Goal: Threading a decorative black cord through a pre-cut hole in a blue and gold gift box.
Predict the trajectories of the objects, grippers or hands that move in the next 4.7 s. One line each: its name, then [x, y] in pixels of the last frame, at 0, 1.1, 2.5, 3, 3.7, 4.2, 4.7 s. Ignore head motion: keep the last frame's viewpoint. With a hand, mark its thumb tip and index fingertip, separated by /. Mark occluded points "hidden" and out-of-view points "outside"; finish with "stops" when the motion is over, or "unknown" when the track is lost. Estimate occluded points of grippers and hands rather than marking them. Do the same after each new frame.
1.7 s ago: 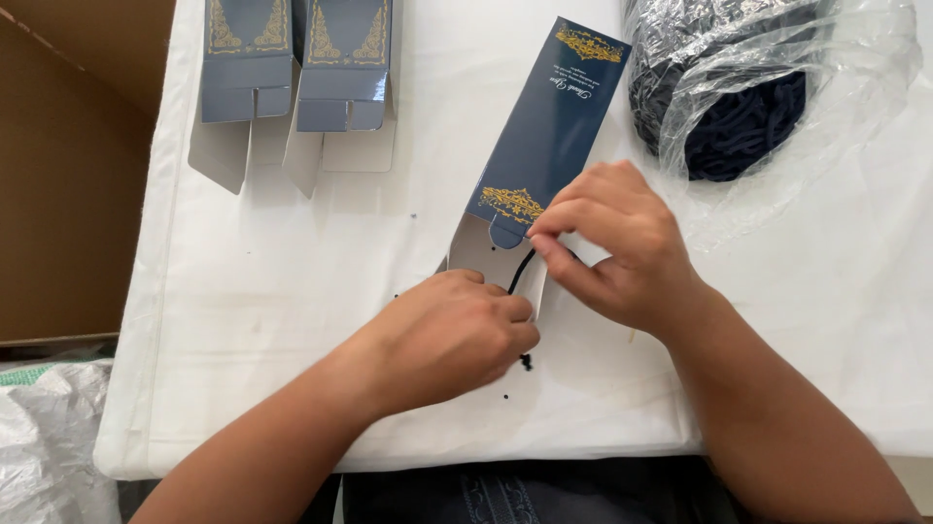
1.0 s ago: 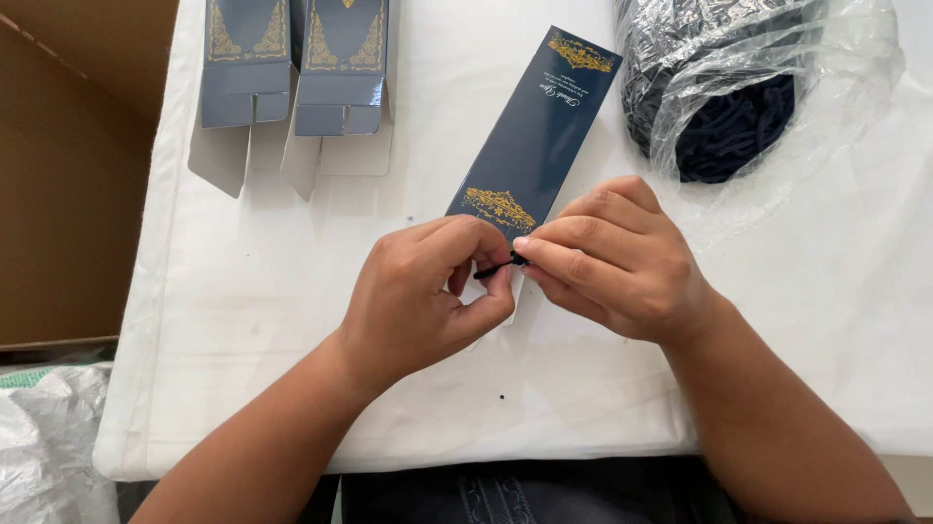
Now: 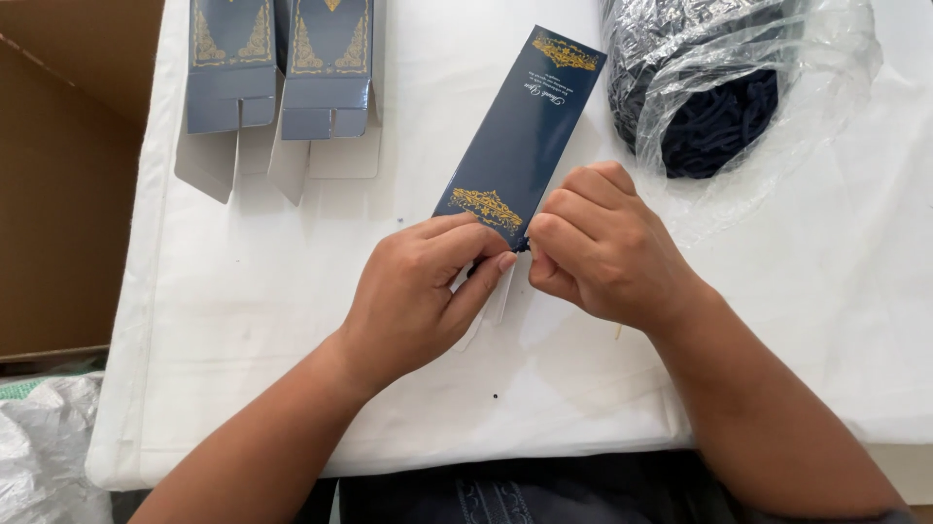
blue and gold gift box: [515, 148] [516, 146] [516, 146] [522, 150] [520, 171] [530, 152] [513, 78]
black cord: [519, 249] [533, 253] [638, 217] [619, 278] [542, 230] [554, 227] [561, 235]
left hand: [504, 252]/[492, 272] [506, 252]/[499, 271] [412, 246]/[505, 195] [437, 259]/[436, 175] [518, 364]/[459, 343] [511, 312]/[493, 221] [396, 180]/[445, 151]
right hand: [541, 226]/[556, 249] [539, 241]/[540, 253] [757, 199]/[764, 229] [731, 287]/[674, 310] [537, 194]/[527, 221] [575, 159]/[540, 174] [638, 214]/[576, 198]

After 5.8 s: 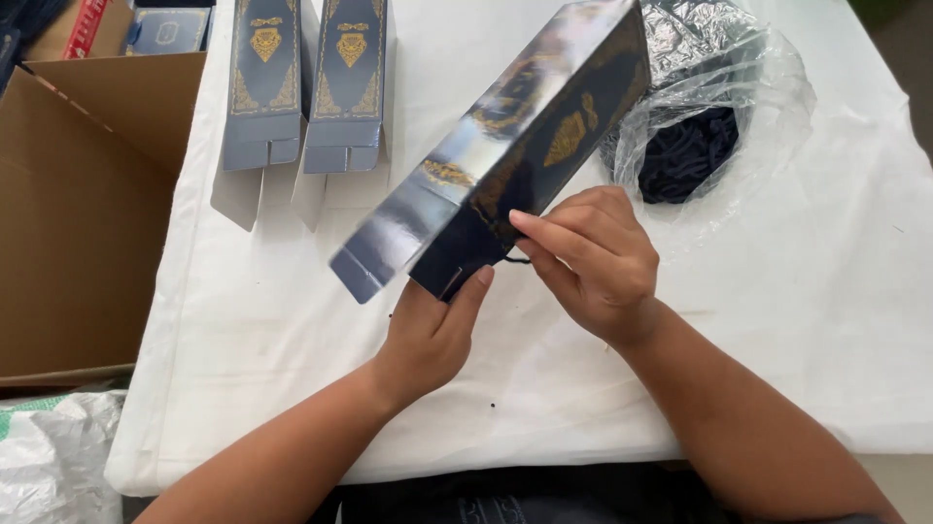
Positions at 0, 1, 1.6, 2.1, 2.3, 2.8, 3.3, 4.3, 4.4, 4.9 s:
blue and gold gift box: [518, 143] [501, 162] [513, 152] [512, 176] [510, 174] [508, 175] [505, 175] [504, 176] [508, 175] [509, 149]
black cord: [520, 261] [537, 240] [539, 240] [537, 242] [534, 244] [528, 247] [540, 250] [515, 271] [521, 277] [523, 255]
left hand: [469, 261]/[498, 224] [491, 264]/[486, 261] [503, 270]/[484, 246] [494, 246]/[490, 243] [491, 241]/[496, 250] [495, 245]/[501, 263] [511, 249]/[497, 257] [489, 231]/[503, 236] [487, 229]/[503, 234] [484, 266]/[500, 238]
right hand: [523, 236]/[516, 218] [509, 234]/[519, 230] [507, 238]/[520, 234] [506, 239]/[512, 234] [506, 237]/[510, 235] [503, 240]/[508, 238] [498, 244]/[506, 241] [506, 239]/[499, 231] [505, 234]/[500, 229] [512, 243]/[520, 240]

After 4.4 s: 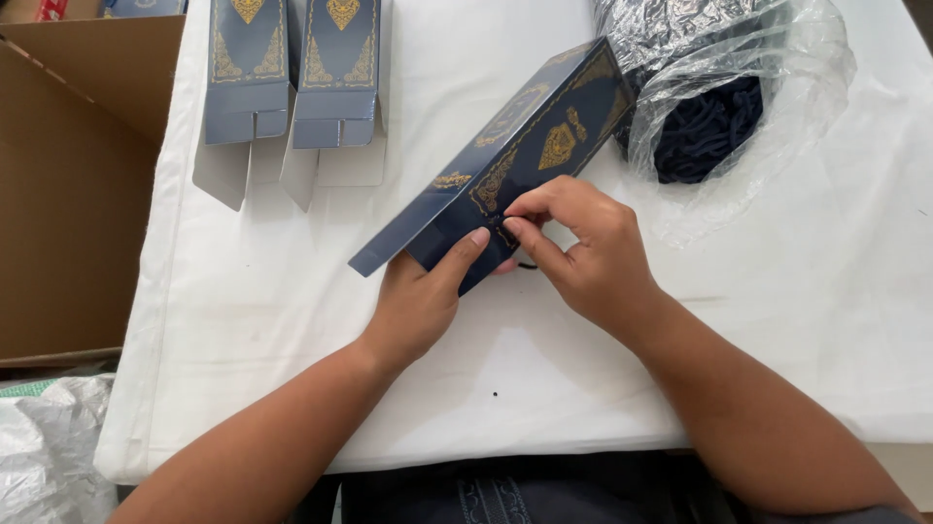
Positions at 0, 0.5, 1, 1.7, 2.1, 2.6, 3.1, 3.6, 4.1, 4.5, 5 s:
blue and gold gift box: [515, 151] [517, 123] [511, 127] [530, 131] [522, 147] [499, 151] [499, 154] [492, 156] [486, 152] [493, 146] [496, 148]
black cord: [528, 262] [532, 239] [526, 251] [538, 233] [551, 232] [520, 231] [517, 236] [519, 265] [526, 253] [530, 227] [532, 238]
left hand: [493, 210]/[510, 216] [489, 251]/[506, 220] [525, 267]/[496, 221] [506, 288]/[503, 245] [479, 295]/[518, 284] [440, 226]/[444, 253] [427, 231]/[428, 257] [390, 246]/[391, 261] [406, 253]/[406, 266] [413, 252]/[412, 264] [417, 255]/[416, 264]
right hand: [511, 216]/[507, 210] [520, 226]/[529, 223] [527, 228]/[530, 235] [529, 219]/[537, 222] [541, 222]/[545, 215] [516, 218]/[510, 211] [513, 217]/[516, 217] [521, 226]/[529, 234] [523, 226]/[526, 205] [514, 215]/[509, 210] [520, 208]/[517, 208]

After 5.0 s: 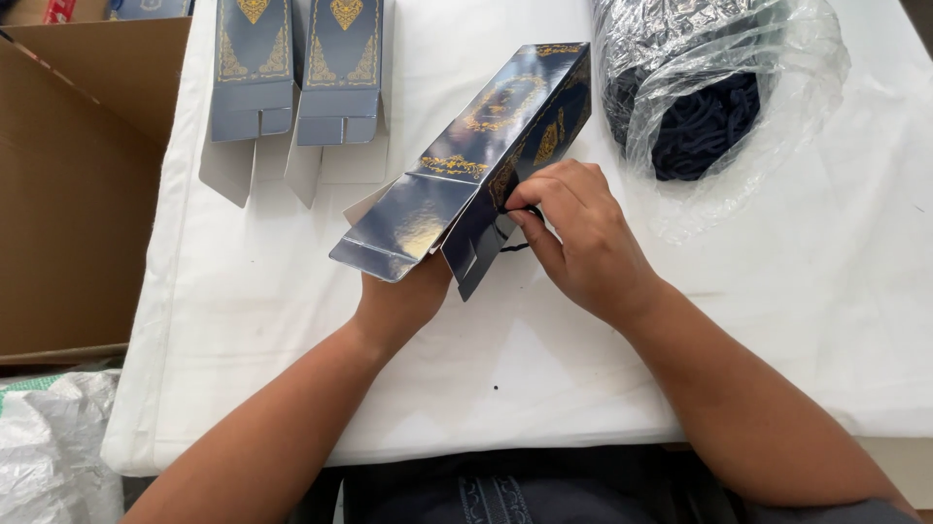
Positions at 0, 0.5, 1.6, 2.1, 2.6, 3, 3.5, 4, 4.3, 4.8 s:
blue and gold gift box: [493, 150] [494, 152] [512, 155] [512, 159] [514, 160] [518, 163] [515, 161] [512, 159] [512, 159] [519, 163]
black cord: [525, 237] [523, 243] [520, 248] [521, 250] [538, 236] stops
left hand: [415, 255]/[413, 265] [420, 255]/[418, 263] [425, 251]/[422, 255] [428, 251]/[425, 254] [433, 251]/[430, 253] [435, 252]/[432, 253] [440, 252]/[436, 250] stops
right hand: [513, 208]/[510, 208] [510, 214]/[515, 212] [510, 205]/[508, 208] [514, 206]/[513, 208] [512, 212]/[518, 220] [513, 223]/[521, 227] [518, 227]/[522, 235] [512, 230]/[521, 237] [514, 225]/[519, 231] [508, 215]/[514, 227]

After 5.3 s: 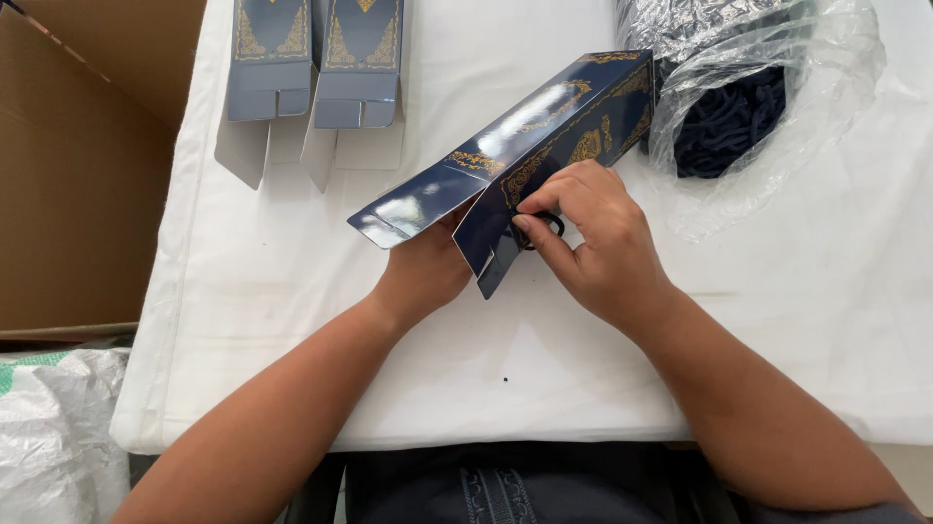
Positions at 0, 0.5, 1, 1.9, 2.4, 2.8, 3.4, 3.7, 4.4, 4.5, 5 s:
black cord: [554, 226] [545, 232] [548, 232] [544, 235] [539, 242] [542, 241] [535, 265] [533, 258] [555, 229] [556, 230] [545, 228]
left hand: [484, 222]/[477, 214] [513, 224]/[504, 213] [511, 225]/[511, 217] [493, 222]/[512, 227] [506, 214]/[509, 239] [501, 229]/[497, 242] [506, 230]/[499, 239] stops
right hand: [520, 210]/[527, 214] [521, 216]/[524, 218] [529, 215]/[531, 216] [521, 221]/[523, 220] [517, 226]/[516, 224] [521, 222]/[523, 228] [523, 229]/[534, 231] [522, 233]/[527, 229] [521, 219]/[530, 227] [522, 217]/[531, 224] [521, 227]/[530, 220]

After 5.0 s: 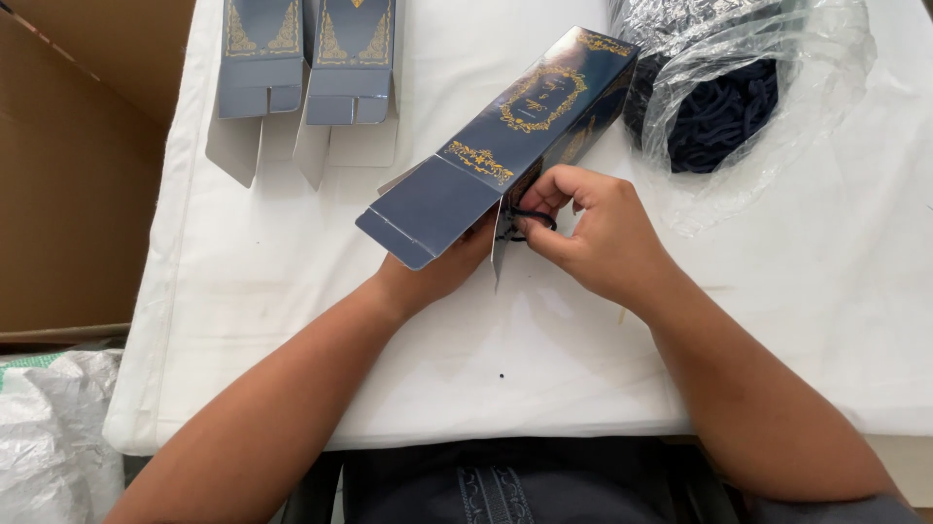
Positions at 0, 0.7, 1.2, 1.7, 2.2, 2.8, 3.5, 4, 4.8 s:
blue and gold gift box: [522, 138] [507, 141] [515, 138] [511, 139] [508, 141] [508, 140] [525, 135] [521, 126] [554, 129]
black cord: [544, 221] [545, 229] [529, 245] [523, 243] [526, 240] [536, 230] [503, 231] [478, 193] [524, 224]
left hand: [509, 229]/[505, 232] [527, 232]/[522, 231] [514, 239]/[512, 237] [517, 239]/[516, 235] [519, 241]/[522, 237] [516, 245]/[519, 240] [459, 271]/[468, 266] [444, 210]/[477, 229] [498, 261]/[501, 259]
right hand: [520, 221]/[529, 214] [513, 221]/[526, 226] [528, 219]/[529, 224] [522, 214]/[523, 220] [518, 211]/[526, 227] [552, 186]/[536, 178] [534, 199]/[516, 166] [484, 284]/[563, 106] [559, 176]/[543, 158]

